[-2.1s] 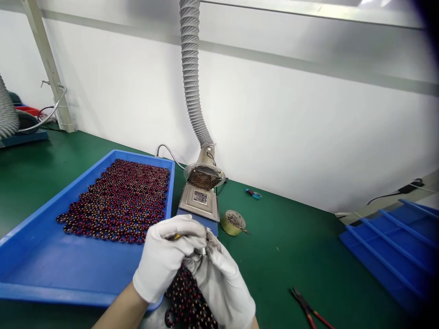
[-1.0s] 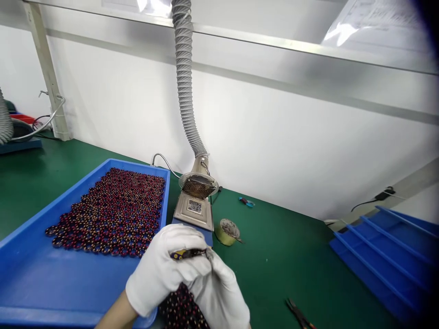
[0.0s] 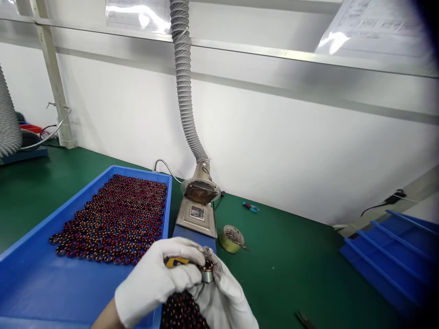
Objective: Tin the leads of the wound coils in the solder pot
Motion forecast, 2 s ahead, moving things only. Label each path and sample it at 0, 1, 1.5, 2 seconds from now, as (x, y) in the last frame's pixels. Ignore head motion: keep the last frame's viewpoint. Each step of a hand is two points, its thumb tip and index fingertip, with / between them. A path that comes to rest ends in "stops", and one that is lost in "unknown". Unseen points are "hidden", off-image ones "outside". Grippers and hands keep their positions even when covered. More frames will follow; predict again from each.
silver metal ring gauge: (207, 275) (226, 294) (213, 298) (209, 298)
left hand: (191, 269)/(201, 260) (201, 259)/(201, 233) (199, 255)/(201, 245) (198, 251)/(197, 241)
right hand: (217, 272)/(205, 251) (206, 271)/(215, 270) (197, 281)/(208, 279) (197, 289)/(206, 279)

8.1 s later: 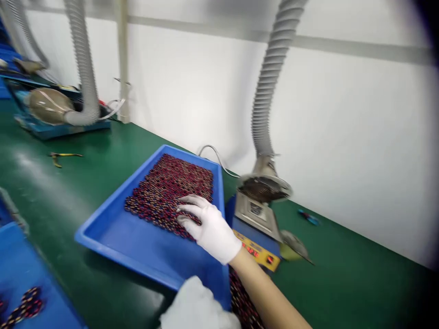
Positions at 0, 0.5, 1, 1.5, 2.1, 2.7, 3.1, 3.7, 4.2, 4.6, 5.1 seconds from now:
red and copper wound coil: hidden hidden (328, 299) (364, 315) (327, 288) (330, 284) (327, 289) (329, 294) (327, 294) (337, 294) (327, 291)
silver metal ring gauge: hidden hidden (337, 301) (368, 326) (350, 309) (334, 294) (320, 296) (327, 304) (329, 306) (319, 298) outside
left hand: outside/(229, 325) outside outside/(318, 288) (365, 326)/(386, 315) (321, 291)/(351, 279) (317, 305)/(338, 277) (322, 274)/(322, 281) (304, 263)/(315, 271) (317, 273)/(326, 275) (317, 295)/(357, 312) (328, 268)/(324, 268)
right hand: (181, 217)/(176, 210) outside (327, 305)/(336, 288) (372, 327)/(379, 326) (319, 285)/(306, 260) (362, 301)/(341, 280) (338, 303)/(305, 269) (348, 305)/(312, 276) (356, 313)/(311, 269) (334, 292)/(315, 268) (318, 303)/(338, 310)

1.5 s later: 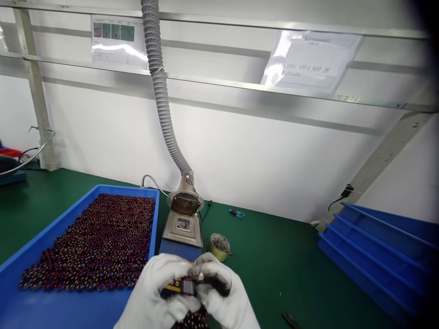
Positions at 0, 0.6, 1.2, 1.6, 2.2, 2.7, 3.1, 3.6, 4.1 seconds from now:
red and copper wound coil: (187, 280) (183, 272) (179, 267) (173, 272) (173, 276) (176, 276) (177, 273) (172, 274) (174, 276)
silver metal ring gauge: (188, 287) (184, 280) (180, 274) (172, 281) (174, 285) (176, 286) (177, 283) (181, 307) (184, 306)
left hand: (192, 289)/(193, 272) (176, 277)/(183, 256) (174, 291)/(181, 258) (166, 261)/(169, 267) (159, 258)/(164, 261) (152, 262)/(154, 261) (159, 280)/(169, 279) (169, 255)/(174, 256) (157, 267)/(162, 258)
right hand: (189, 287)/(192, 283) (182, 272)/(184, 256) (189, 270)/(186, 260) (175, 279)/(172, 263) (180, 278)/(173, 267) (184, 281)/(174, 261) (182, 272)/(181, 259) (174, 288)/(173, 286) (176, 288)/(177, 282)

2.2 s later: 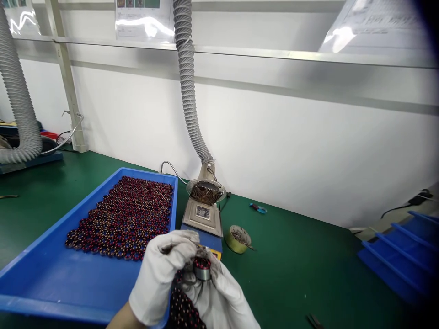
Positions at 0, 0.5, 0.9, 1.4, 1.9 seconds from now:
silver metal ring gauge: (202, 272) (204, 273) (204, 270) (210, 295) (214, 295)
left hand: (187, 244)/(192, 248) (182, 247)/(184, 247) (188, 266)/(200, 267) (198, 242)/(202, 244) (185, 253)/(190, 245)
right hand: (210, 267)/(200, 254) (214, 271)/(201, 249) (210, 261)/(208, 248) (202, 275)/(202, 273) (202, 275)/(208, 271)

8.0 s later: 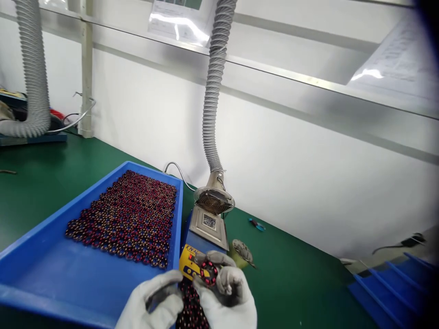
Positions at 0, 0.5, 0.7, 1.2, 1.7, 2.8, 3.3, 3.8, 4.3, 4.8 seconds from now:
red and copper wound coil: (209, 272) (172, 318) (163, 310) (92, 272) (57, 239) stops
silver metal ring gauge: (229, 289) hidden hidden hidden hidden hidden hidden hidden (254, 290) (259, 296)
right hand: (198, 276)/(219, 291) (168, 310)/outside (158, 313)/outside (81, 285)/(81, 279) (48, 283)/(35, 274) (352, 328)/(390, 306) (295, 300)/(283, 275) (272, 283)/(254, 260) (252, 300)/(254, 276) (297, 288)/(284, 275)

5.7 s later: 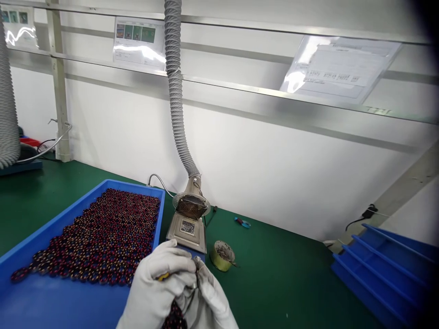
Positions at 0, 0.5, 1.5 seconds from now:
left hand: (188, 278)/(194, 273) (182, 271)/(189, 275) (195, 285)/(201, 271)
right hand: (197, 268)/(192, 261) (190, 277)/(188, 263) (199, 271)/(193, 266)

